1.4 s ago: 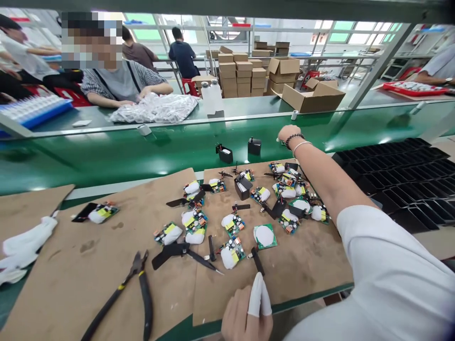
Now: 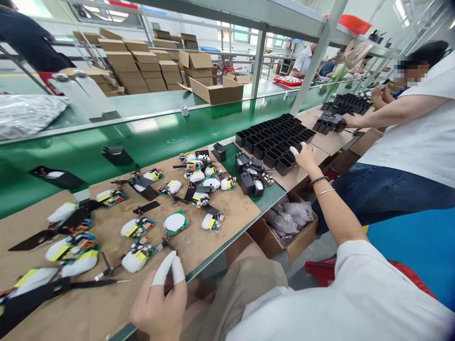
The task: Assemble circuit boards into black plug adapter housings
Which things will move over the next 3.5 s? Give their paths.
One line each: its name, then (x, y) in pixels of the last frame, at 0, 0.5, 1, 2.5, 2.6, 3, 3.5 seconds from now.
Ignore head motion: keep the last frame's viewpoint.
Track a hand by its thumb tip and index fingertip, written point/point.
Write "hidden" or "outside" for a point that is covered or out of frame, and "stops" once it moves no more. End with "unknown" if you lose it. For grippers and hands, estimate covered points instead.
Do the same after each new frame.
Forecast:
bunch of black housings: (287, 162) (223, 170) (82, 187) hidden hidden outside outside
left hand: (173, 257)/(173, 255) (175, 260)/(174, 255) (189, 256)/(189, 252) unknown

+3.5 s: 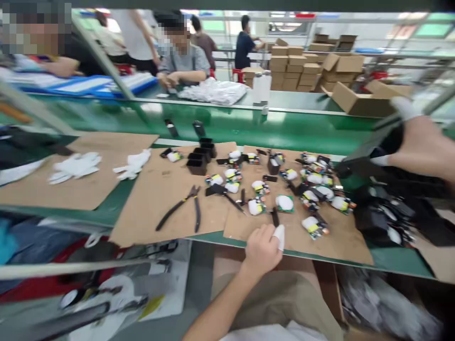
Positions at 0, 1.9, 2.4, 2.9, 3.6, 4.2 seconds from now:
bunch of black housings: hidden outside (313, 186) (178, 158) (186, 172) (186, 172)
black adapter housing: (430, 230) (430, 230) (430, 230) (430, 230) (430, 230) (448, 233)

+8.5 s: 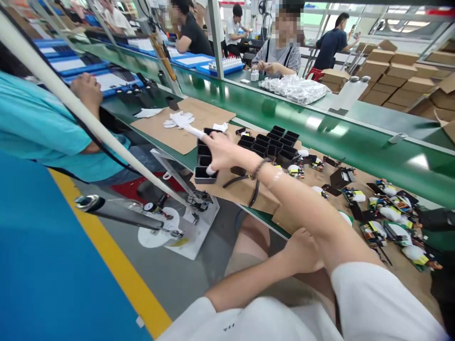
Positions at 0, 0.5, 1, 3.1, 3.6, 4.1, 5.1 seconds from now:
bunch of black housings: (206, 158) (236, 160) (241, 160) stops
black adapter housing: hidden hidden (275, 206) (328, 305) (348, 312) (370, 274) (370, 276)
circuit board with plug cover: hidden hidden hidden (407, 287) (401, 279) outside (416, 300)
right hand: (217, 170)/(199, 138) (242, 168)/(229, 152) (289, 203)/(275, 210) outside/(432, 289) (398, 289)/(404, 282) (414, 319)/(443, 280) (387, 313)/(420, 278)

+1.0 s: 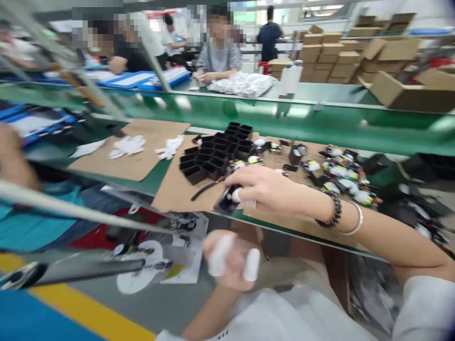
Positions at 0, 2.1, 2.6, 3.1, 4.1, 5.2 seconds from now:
black adapter housing: (228, 200) (311, 270) (322, 269) (324, 229) (318, 232) (318, 236)
circuit board with plug cover: hidden (363, 228) (360, 223) (373, 226) (344, 238) hidden
right hand: (240, 193)/(232, 203) (401, 220)/(380, 222) (360, 232)/(363, 224) (351, 254)/(366, 212) (333, 258)/(344, 219) unknown

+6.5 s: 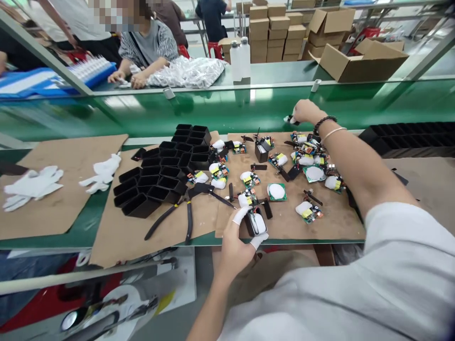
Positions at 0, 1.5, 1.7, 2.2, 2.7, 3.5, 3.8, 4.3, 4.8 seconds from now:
black adapter housing: (255, 224) (303, 243) (302, 240) (294, 238) (398, 241) (357, 237) (360, 234) (368, 232) (360, 231)
left hand: (260, 231)/(249, 207) (296, 241)/(296, 222) (298, 240)/(295, 221) (293, 241)/(289, 222) (265, 246)/(256, 228) (339, 263)/(342, 233) (327, 234)/(347, 220) (322, 233)/(341, 217) (330, 253)/(339, 230)
right hand: (284, 122)/(290, 116) (306, 239)/(297, 226) (305, 240)/(298, 225) (293, 243)/(294, 229) (347, 246)/(348, 232) (340, 235)/(349, 225) (341, 228)/(344, 216) (345, 229)/(351, 220) (347, 225)/(357, 216)

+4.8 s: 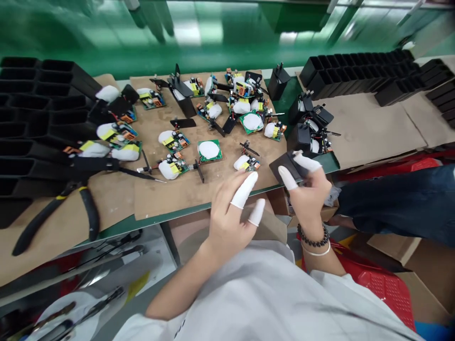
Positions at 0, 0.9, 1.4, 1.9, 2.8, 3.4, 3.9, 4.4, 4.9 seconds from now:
circuit board with plug cover: (246, 163) (246, 163) (246, 163) (246, 163) (246, 163) (247, 161) (246, 159) (164, 242) (164, 241)
black adapter housing: (287, 169) (257, 206) (195, 227) (170, 151) outside stops
circuit board with plug cover: hidden hidden (198, 218) (169, 140) outside stops
black adapter housing: hidden hidden hidden hidden (45, 111) (198, 182) (203, 191) (198, 209) (193, 216)
left hand: (260, 196)/(260, 171) (271, 228)/(248, 176) (205, 193)/(233, 216) (58, 179)/(148, 155) (49, 135)/(58, 132) (214, 193)/(170, 160) (215, 201)/(194, 172) (211, 219)/(191, 185) (206, 222)/(185, 190)
right hand: (281, 166)/(290, 155) (278, 203)/(284, 183) (250, 214)/(228, 220) unknown

